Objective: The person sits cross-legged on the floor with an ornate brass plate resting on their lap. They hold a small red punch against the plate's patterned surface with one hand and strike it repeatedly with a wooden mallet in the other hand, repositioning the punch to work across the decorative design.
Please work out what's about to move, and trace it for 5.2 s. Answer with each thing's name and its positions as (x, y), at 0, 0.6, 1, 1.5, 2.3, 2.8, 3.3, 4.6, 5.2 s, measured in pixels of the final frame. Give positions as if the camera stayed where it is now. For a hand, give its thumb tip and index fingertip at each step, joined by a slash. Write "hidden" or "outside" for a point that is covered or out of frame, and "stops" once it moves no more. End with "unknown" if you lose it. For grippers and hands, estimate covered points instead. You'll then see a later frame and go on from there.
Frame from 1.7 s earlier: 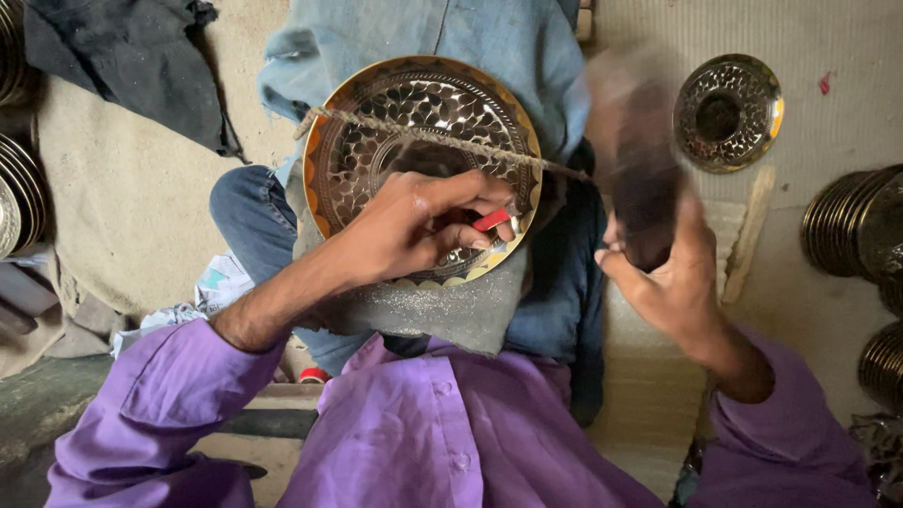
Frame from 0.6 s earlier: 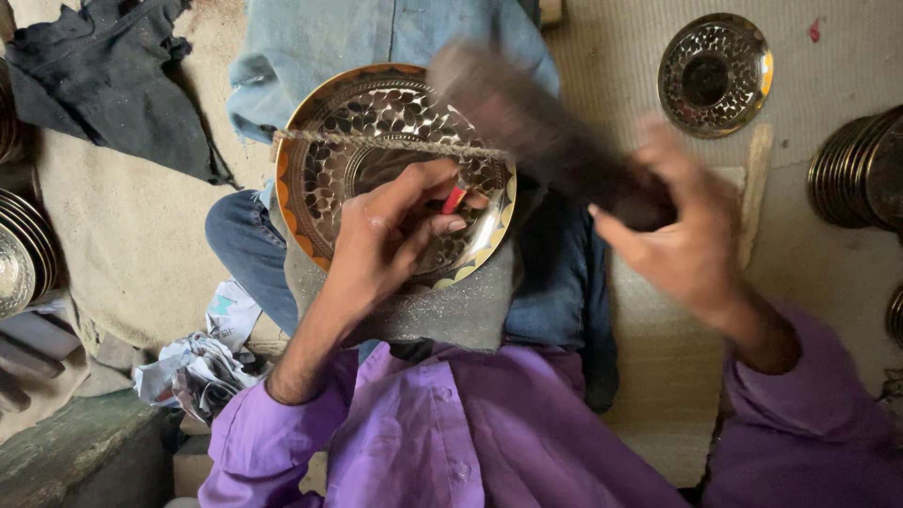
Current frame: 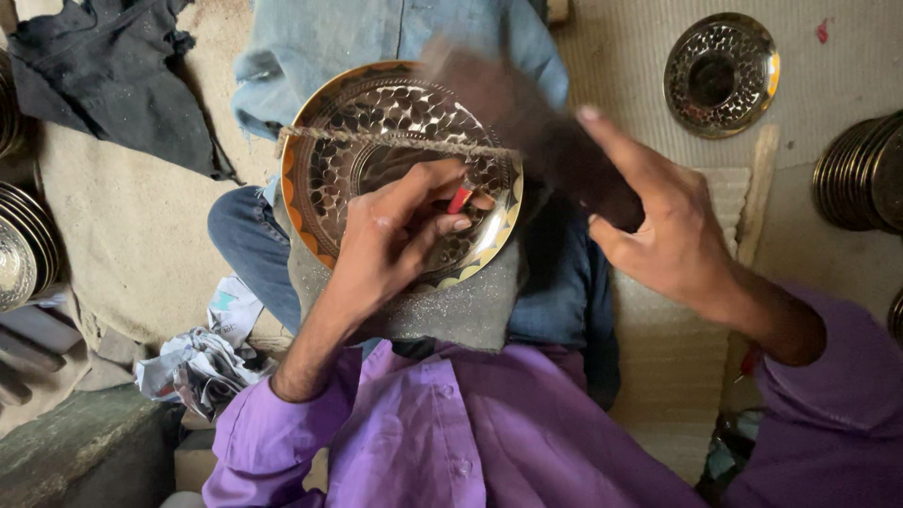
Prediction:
dark wooden mallet: (543, 141) (537, 141) (531, 145) (515, 168) (510, 141) (488, 142) (493, 132) (478, 116) (473, 104)
small red punch: (460, 199) (460, 202) (458, 201) (455, 202) (443, 189) (419, 206) (428, 204) (427, 191) (427, 193)
left hand: (458, 218)/(464, 172) (461, 222)/(456, 175) (460, 222)/(457, 178) (457, 222)/(452, 177) (449, 206)/(436, 163) (435, 214)/(399, 185) (443, 209)/(414, 194) (443, 206)/(419, 178) (441, 206)/(420, 174)
right hand: (593, 214)/(587, 111) (588, 214)/(582, 108) (589, 213)/(578, 109) (602, 208)/(563, 122) (601, 193)/(564, 112) (565, 174)/(540, 85) (566, 147)/(496, 74) (584, 158)/(483, 97) (589, 149)/(487, 83)

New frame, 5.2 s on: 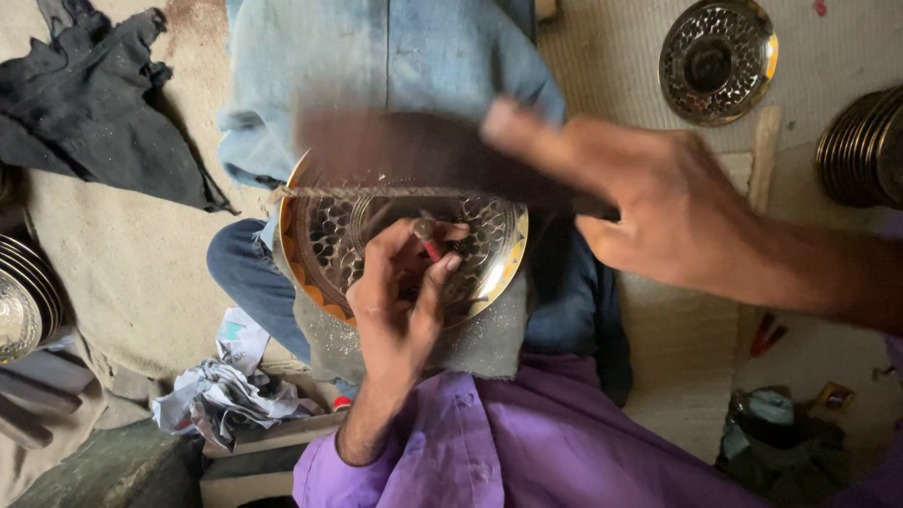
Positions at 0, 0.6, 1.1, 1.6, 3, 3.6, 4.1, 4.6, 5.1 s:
dark wooden mallet: (473, 162) (475, 202) (532, 176) (672, 292) (630, 305) (625, 302) (711, 307) (622, 302) (702, 293)
small red punch: (430, 247) (423, 252) (384, 257) (502, 286) (508, 328) (506, 327) (504, 328) (503, 324) (508, 318)
left hand: (446, 258)/(421, 229) (436, 256)/(412, 232) (414, 264)/(374, 229) (496, 314)/(534, 270) (493, 355)/(545, 317) (489, 353)/(540, 316) (487, 355)/(542, 322) (487, 344)/(543, 314) (497, 343)/(545, 309)
right hand: (595, 194)/(487, 149) (603, 180)/(487, 166) (584, 239)/(587, 151) (588, 341)/(621, 322) (631, 346)/(674, 321) (642, 339)/(665, 317) (635, 342)/(680, 312) (662, 336)/(665, 311) (664, 322)/(689, 305)

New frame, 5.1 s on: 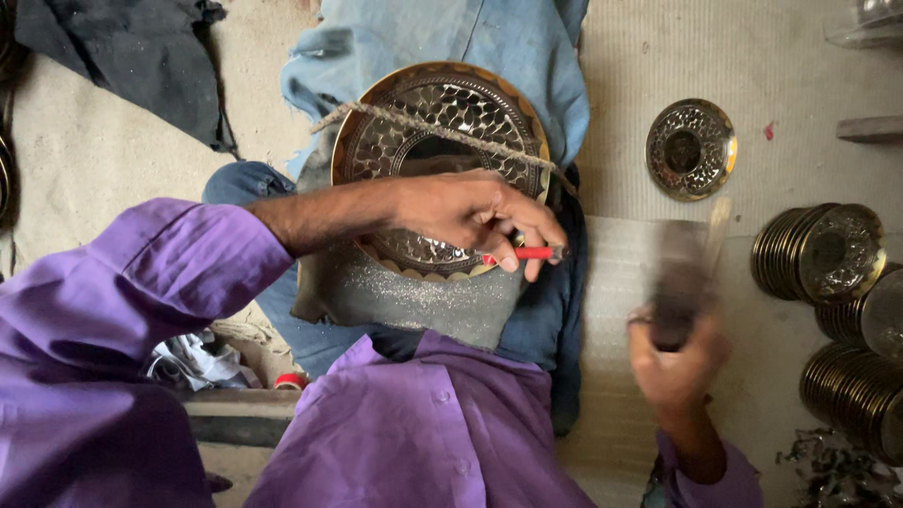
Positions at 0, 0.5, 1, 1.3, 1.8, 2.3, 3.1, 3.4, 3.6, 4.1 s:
dark wooden mallet: (679, 286) (657, 282) (654, 178) (633, 122) (569, 124) (615, 86) (597, 92) (561, 171) (560, 170) (586, 113)
small red punch: (529, 254) (529, 193) (503, 192) (506, 187) (500, 183) stops
left hand: (516, 274)/(563, 252) (524, 218)/(549, 177) (510, 217)/(501, 165) (513, 208)/(507, 159) (510, 206)/(505, 160) (508, 204)/(499, 166) (502, 201)/(494, 160) stops
right hand: (641, 314)/(669, 292) (595, 303)/(657, 275) (593, 243)/(629, 218) (616, 201)/(677, 114) (610, 193)/(614, 103) (624, 174)/(644, 51) (624, 185)/(637, 64) (635, 192)/(587, 133) (635, 193)/(588, 136) (630, 185)/(623, 77)

